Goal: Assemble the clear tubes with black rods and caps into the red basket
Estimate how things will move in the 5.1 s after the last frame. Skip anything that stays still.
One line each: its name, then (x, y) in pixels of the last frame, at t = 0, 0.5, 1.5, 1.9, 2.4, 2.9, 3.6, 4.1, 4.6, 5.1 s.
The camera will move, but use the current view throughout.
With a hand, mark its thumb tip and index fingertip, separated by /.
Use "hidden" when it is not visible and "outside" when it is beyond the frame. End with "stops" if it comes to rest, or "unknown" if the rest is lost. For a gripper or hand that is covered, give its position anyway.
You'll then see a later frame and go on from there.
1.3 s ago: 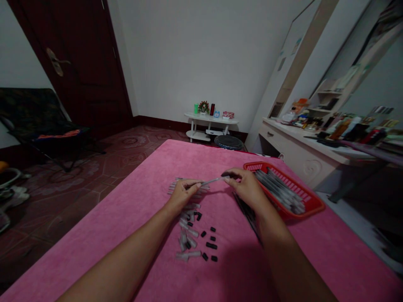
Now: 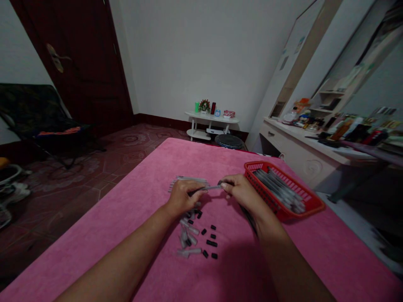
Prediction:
clear pen tube with black rod inside: (210, 188) (224, 174) hidden hidden hidden hidden hidden hidden hidden hidden
clear pen tube: hidden hidden hidden (185, 169) (190, 175) (189, 174) (190, 175) (197, 178) (180, 167) (182, 169)
thin black rod: hidden hidden hidden hidden (227, 203) (208, 186) (209, 185) hidden hidden hidden
clear pen cap: (222, 185) (236, 176) hidden hidden hidden hidden hidden hidden hidden hidden
left hand: (206, 191)/(209, 188) (197, 179)/(202, 176) (193, 197)/(196, 194) (192, 171)/(191, 172) (185, 172)/(183, 172) (182, 171)/(182, 172) (187, 171)/(184, 171) (196, 176)/(196, 178) (175, 169)/(178, 163) (178, 170)/(181, 164)
right hand: (223, 186)/(218, 189) (237, 177)/(232, 179) (251, 175)/(249, 175) (235, 196)/(239, 194) (224, 187)/(222, 190) (213, 193)/(209, 193) (218, 192)/(212, 191) (215, 181)/(216, 178) (204, 205)/(198, 206) (204, 213)/(199, 212)

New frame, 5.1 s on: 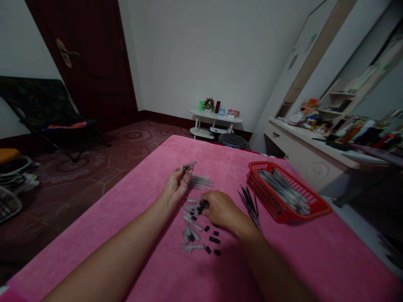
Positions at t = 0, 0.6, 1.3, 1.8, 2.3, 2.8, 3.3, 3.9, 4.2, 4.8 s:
clear pen tube: (187, 166) (194, 171) (197, 173) (199, 175) (198, 174) (198, 175) (199, 175) (199, 174) (199, 175) (187, 170)
small black pen tip cap: (200, 209) (215, 180) (214, 180) (214, 180) (215, 179) (213, 180) (215, 181) (213, 180) (213, 181) hidden
left hand: (183, 167)/(186, 161) (192, 169)/(192, 171) (198, 170)/(195, 172) (201, 173)/(194, 173) (201, 172)/(195, 172) (201, 173)/(194, 172) (202, 174)/(196, 172) (200, 173)/(194, 172) (201, 173)/(195, 172) (189, 165)/(192, 162)
right hand: (208, 210)/(203, 209) (216, 181)/(214, 177) (216, 181)/(215, 179) (217, 179)/(215, 183) (217, 176)/(216, 187) (215, 179)/(216, 184) (216, 177)/(215, 190) (215, 180)/(215, 191) (214, 181)/(215, 189) (203, 200)/(200, 196)

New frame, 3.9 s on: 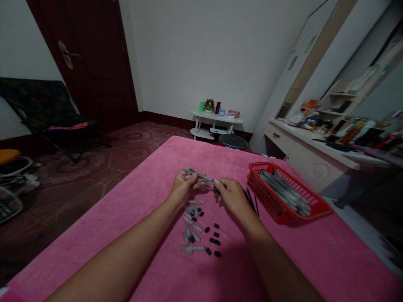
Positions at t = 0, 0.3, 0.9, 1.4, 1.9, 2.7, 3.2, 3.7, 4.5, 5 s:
clear pen tube: (199, 175) (199, 176) (187, 171) (199, 173) (207, 182) (212, 184) stops
clear pen cap: hidden hidden hidden (216, 189) (229, 178) (230, 179) (229, 179) (225, 182) (222, 184) (221, 187)
left hand: (200, 174)/(195, 173) (201, 174)/(195, 173) (189, 166)/(192, 163) (202, 174)/(205, 175) (210, 185)/(214, 182) (211, 188)/(213, 185) (210, 188)/(213, 185) (212, 189)/(214, 190) (205, 187)/(211, 186) (203, 188)/(208, 184)
right hand: (215, 181)/(215, 192) (215, 182)/(215, 190) (204, 201)/(201, 197) (218, 189)/(216, 187) (231, 179)/(228, 177) (231, 180)/(227, 177) (231, 180)/(225, 177) (228, 179)/(225, 184) (222, 184)/(221, 191) (220, 185)/(221, 196)

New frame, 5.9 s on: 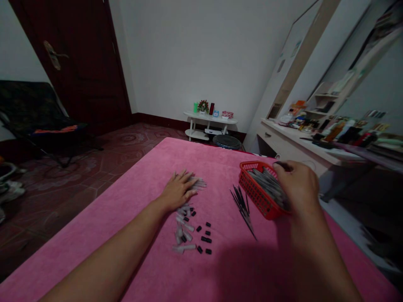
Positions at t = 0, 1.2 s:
left hand: (196, 192)/(199, 178) (181, 165)/(184, 158)
right hand: (275, 165)/(276, 165) (217, 180)/(211, 178)

